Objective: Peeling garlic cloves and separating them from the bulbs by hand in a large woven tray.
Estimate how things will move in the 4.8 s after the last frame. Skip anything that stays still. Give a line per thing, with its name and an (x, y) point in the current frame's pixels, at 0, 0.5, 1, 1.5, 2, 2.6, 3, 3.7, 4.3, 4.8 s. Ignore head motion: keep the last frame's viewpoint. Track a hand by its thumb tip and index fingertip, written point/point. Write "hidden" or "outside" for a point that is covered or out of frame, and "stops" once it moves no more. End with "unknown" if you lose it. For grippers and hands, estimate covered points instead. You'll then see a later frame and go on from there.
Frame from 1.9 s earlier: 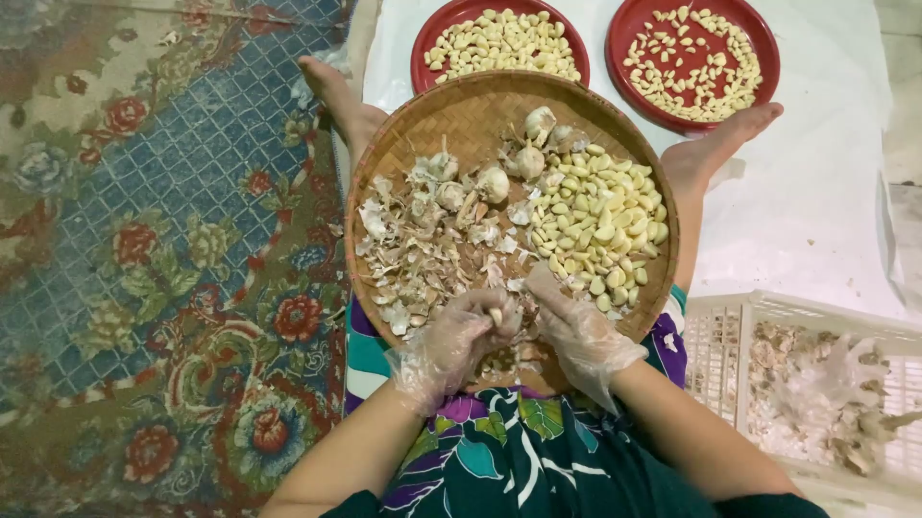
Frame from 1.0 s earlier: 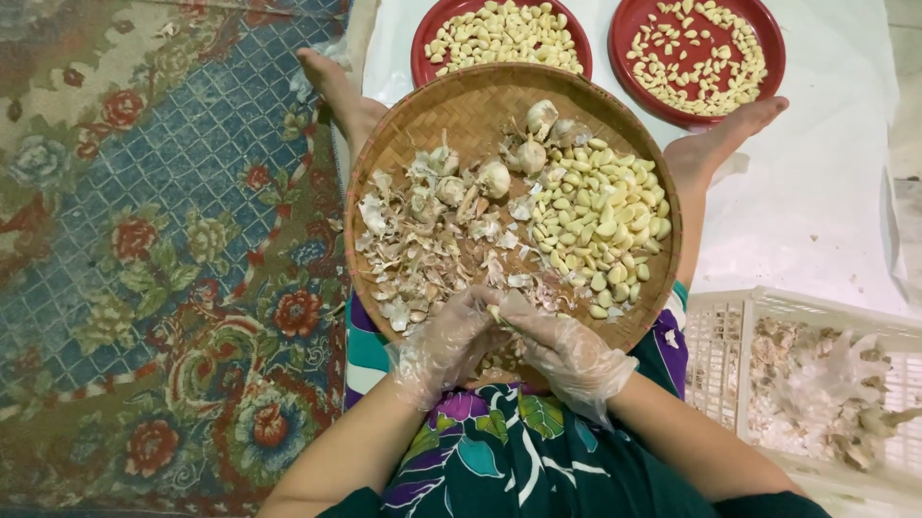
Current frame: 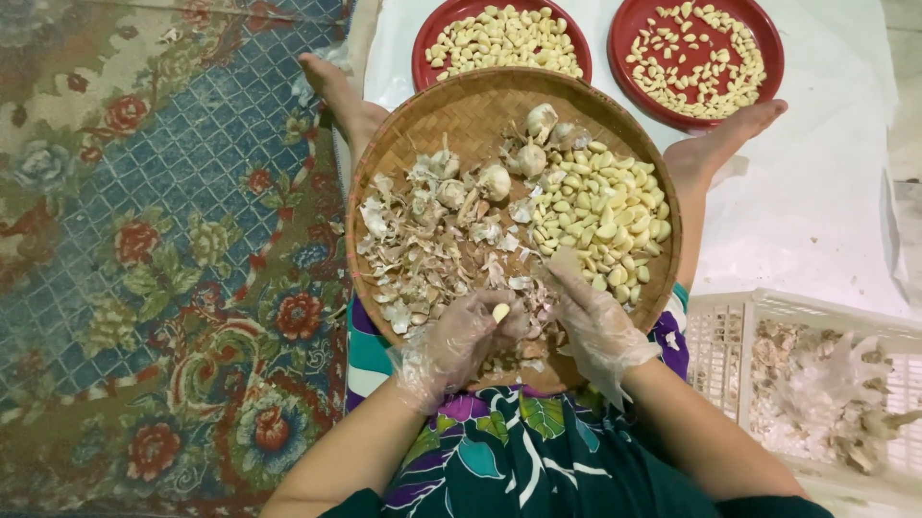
small green knife: (526, 333) (533, 335) (662, 245) (590, 293) (510, 315) (511, 320) (504, 309) (508, 317) (516, 308) (513, 308)
left hand: (505, 314)/(513, 292) (555, 347)/(546, 344) (497, 302)/(506, 296) (508, 320)/(517, 304) (513, 298)/(528, 288) (504, 320)/(524, 307) (529, 333)/(537, 323) (510, 305)/(520, 293) (509, 297)/(520, 307) (502, 296)/(520, 304)
right hand: (560, 299)/(552, 265) (508, 349)/(502, 326) (645, 255)/(646, 214) (564, 290)/(563, 279) (510, 336)/(499, 302) (516, 336)/(507, 311) (509, 328)/(507, 313) (507, 332)/(489, 297) (523, 329)/(499, 300) (525, 324)/(504, 299)

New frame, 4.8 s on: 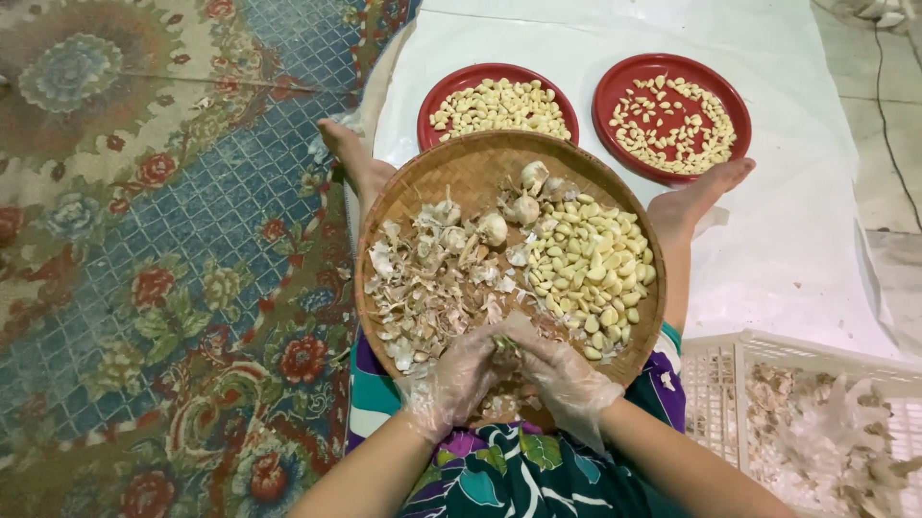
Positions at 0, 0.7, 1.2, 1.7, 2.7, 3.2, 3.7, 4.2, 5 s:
left hand: (499, 334)/(515, 341) (507, 347)/(503, 321) (503, 347)/(503, 322) (510, 347)/(501, 325) (510, 355)/(509, 321) (495, 345)/(494, 325) (504, 340)/(495, 322) (503, 338)/(498, 320) (490, 337)/(485, 326)
right hand: (521, 361)/(501, 338) (540, 362)/(527, 329) (526, 380)/(508, 347) (516, 380)/(508, 340) (524, 389)/(502, 348) (523, 352)/(520, 313) (508, 378)/(495, 340) (528, 352)/(517, 316) (535, 339)/(519, 317)

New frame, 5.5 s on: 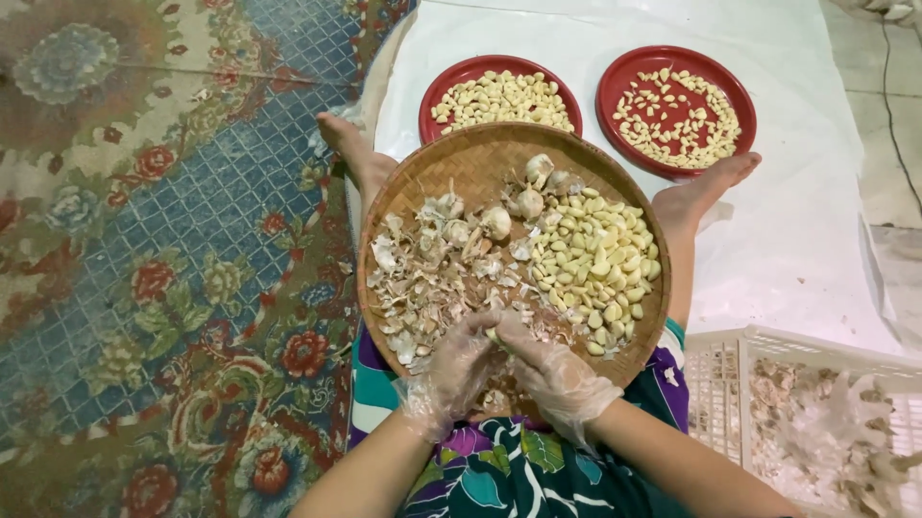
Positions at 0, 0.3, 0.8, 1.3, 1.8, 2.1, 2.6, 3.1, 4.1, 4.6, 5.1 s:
small green knife: hidden hidden (587, 307) (639, 321) (564, 328) (521, 332) (505, 340) (503, 343) (535, 321) (553, 309) (506, 349)
left hand: (499, 333)/(498, 311) (495, 334)/(494, 318) (476, 319)/(494, 313) (540, 383)/(550, 361) (496, 328)/(505, 311) (492, 322)/(494, 304) (501, 341)/(509, 326) (512, 333)/(528, 333) (519, 336)/(528, 334) (503, 333)/(503, 324) (505, 334)/(514, 320)
right hand: (516, 363)/(498, 329) (539, 335)/(524, 308) (566, 315)/(567, 298) (621, 317)/(613, 293) (553, 344)/(540, 318) (532, 351)/(513, 323) (527, 352)/(503, 330) (521, 355)/(499, 336) (523, 345)/(511, 344) (552, 333)/(539, 303) (524, 379)/(503, 345)

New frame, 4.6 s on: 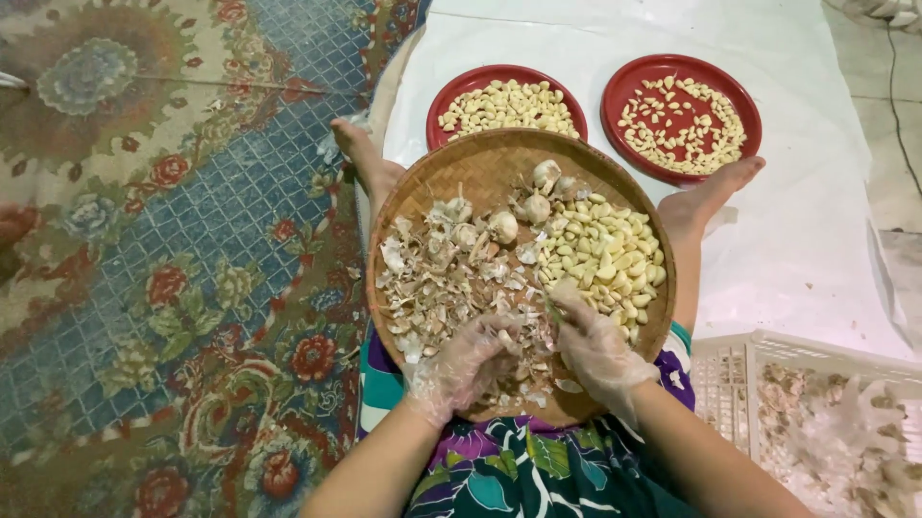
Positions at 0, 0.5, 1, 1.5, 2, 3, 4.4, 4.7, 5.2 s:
small green knife: (559, 312) (513, 352) (515, 360) (515, 355) (515, 347) (520, 356) (520, 352) (515, 356) (507, 363)
left hand: (510, 335)/(510, 327) (512, 337)/(521, 323) (505, 330)/(516, 327) (520, 343)/(528, 344) (514, 347)/(519, 333) (516, 354)/(523, 326) (511, 339)/(510, 311) (515, 346)/(501, 317) (446, 317)/(493, 298)
right hand: (558, 336)/(546, 306) (531, 381)/(510, 348) (523, 381)/(506, 347) (538, 383)/(520, 357) (526, 373)/(514, 345) (537, 376)/(518, 348) (536, 382)/(518, 353) (535, 362)/(523, 338) (518, 376)/(495, 348)

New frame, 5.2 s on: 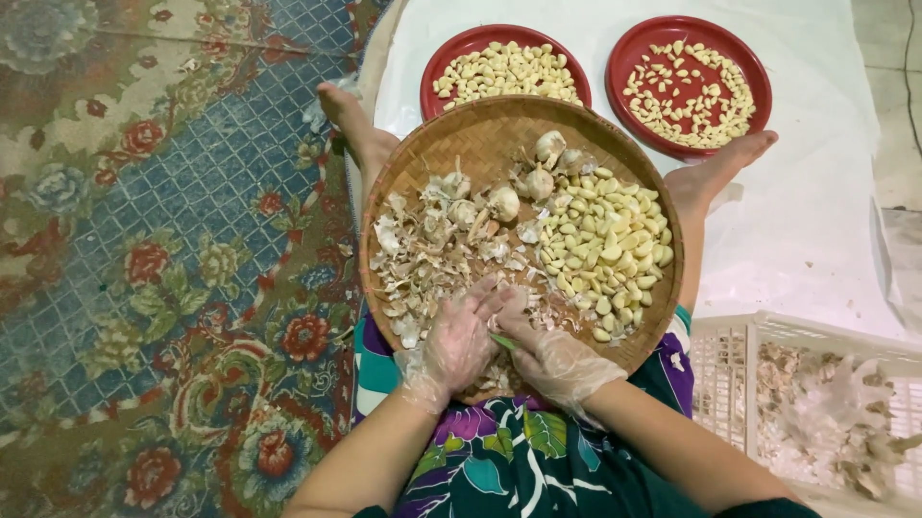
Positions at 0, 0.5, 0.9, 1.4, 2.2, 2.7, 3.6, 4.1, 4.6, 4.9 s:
small green knife: (506, 342) (510, 333) (513, 325) (514, 322) hidden hidden hidden (511, 332) hidden hidden
garlic clove: (507, 320) (505, 320) (503, 320) (502, 318) (499, 320) (496, 320) (490, 313) (492, 316) stops
left hand: (443, 296)/(492, 276) (501, 322)/(489, 272) (490, 308)/(473, 264) (513, 321)/(512, 307) (499, 315)/(505, 307) (495, 317)/(501, 311) (494, 313)/(505, 300) (500, 319)/(508, 308) (500, 320)/(501, 317) (497, 317)/(514, 300)
right hand: (517, 357)/(493, 327) (516, 356)/(494, 325) (530, 338)/(508, 313) (522, 320)/(505, 300) (525, 334)/(506, 308) (529, 336)/(512, 311) (560, 303)/(551, 287) (525, 355)/(506, 325) (537, 349)/(509, 325) (544, 334)/(528, 311)

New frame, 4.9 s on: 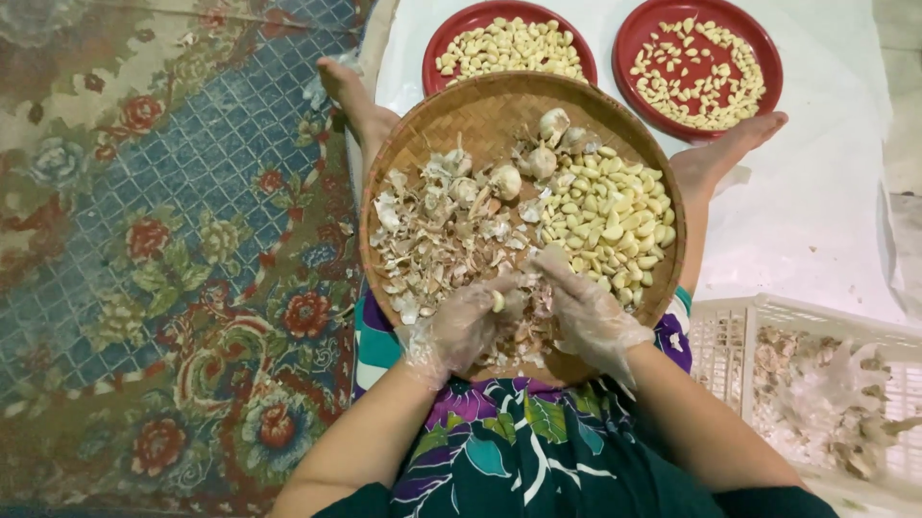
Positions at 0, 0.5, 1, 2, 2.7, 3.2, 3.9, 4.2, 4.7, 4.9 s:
left hand: (497, 298)/(514, 281) (502, 297)/(508, 284) (510, 298)/(505, 278) (513, 287)/(511, 279) (506, 290)/(505, 281) (507, 292)/(498, 276) (509, 296)/(501, 282) (507, 298)/(506, 287) (511, 298)/(500, 270) (492, 288)/(497, 266)
right hand: (544, 315)/(528, 292) (539, 318)/(541, 309) (539, 323)/(528, 280) (524, 320)/(509, 291) (538, 319)/(517, 283) (537, 321)/(514, 288) (527, 326)/(514, 299) (525, 323)/(513, 296) (535, 324)/(521, 289) (541, 321)/(529, 293)

